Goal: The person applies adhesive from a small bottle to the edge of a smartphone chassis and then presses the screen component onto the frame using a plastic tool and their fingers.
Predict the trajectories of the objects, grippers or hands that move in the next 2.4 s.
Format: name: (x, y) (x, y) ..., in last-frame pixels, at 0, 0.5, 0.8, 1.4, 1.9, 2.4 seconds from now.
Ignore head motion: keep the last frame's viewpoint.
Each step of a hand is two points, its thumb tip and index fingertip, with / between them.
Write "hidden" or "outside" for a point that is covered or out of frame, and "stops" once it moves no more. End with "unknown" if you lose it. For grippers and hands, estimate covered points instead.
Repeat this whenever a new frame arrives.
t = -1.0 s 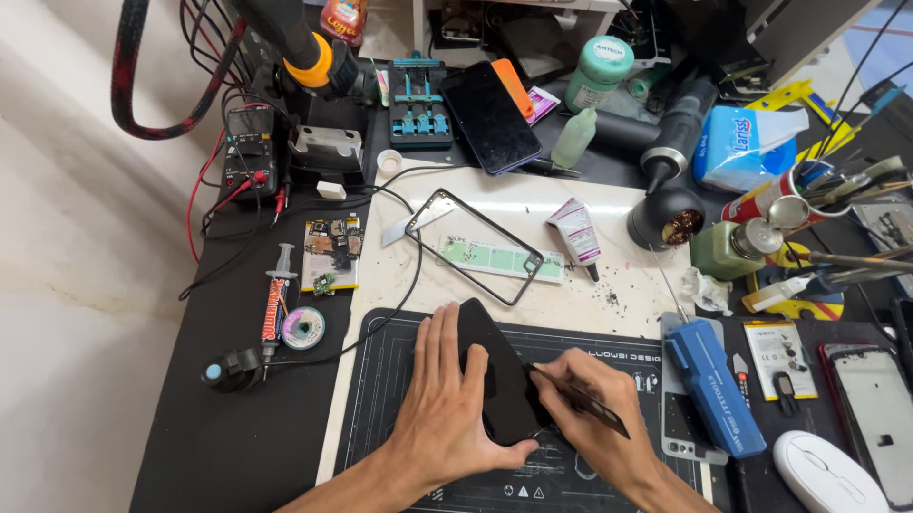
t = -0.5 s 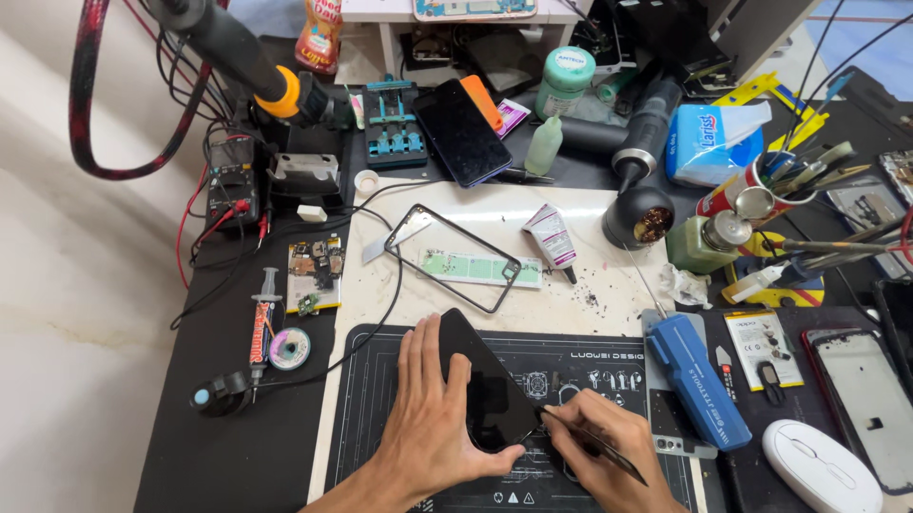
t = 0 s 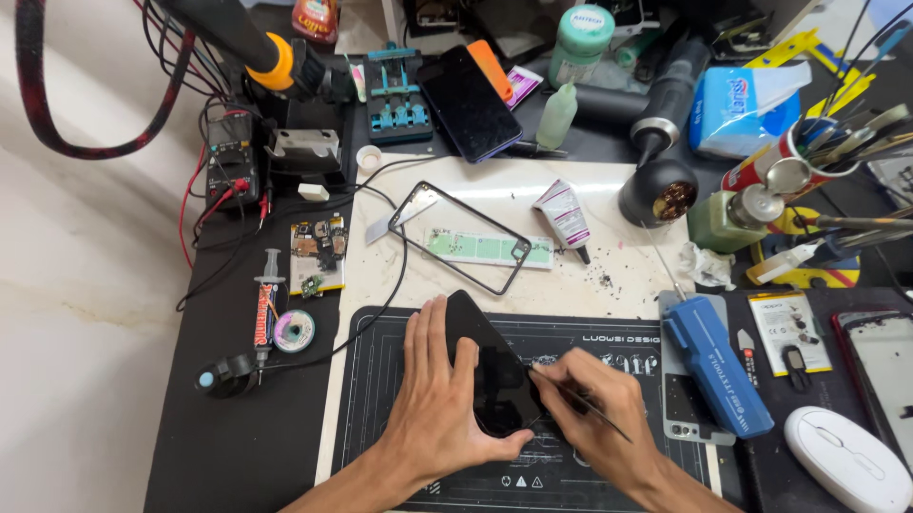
thin dark metal pry tool: (586, 405) (526, 326) (562, 359) (599, 408) (533, 328) (603, 407)
right hand: (538, 382)/(545, 373) (487, 316)/(492, 312) (519, 351)/(521, 344) (546, 389)/(549, 384) (493, 321)/(497, 317) (553, 395)/(554, 389)

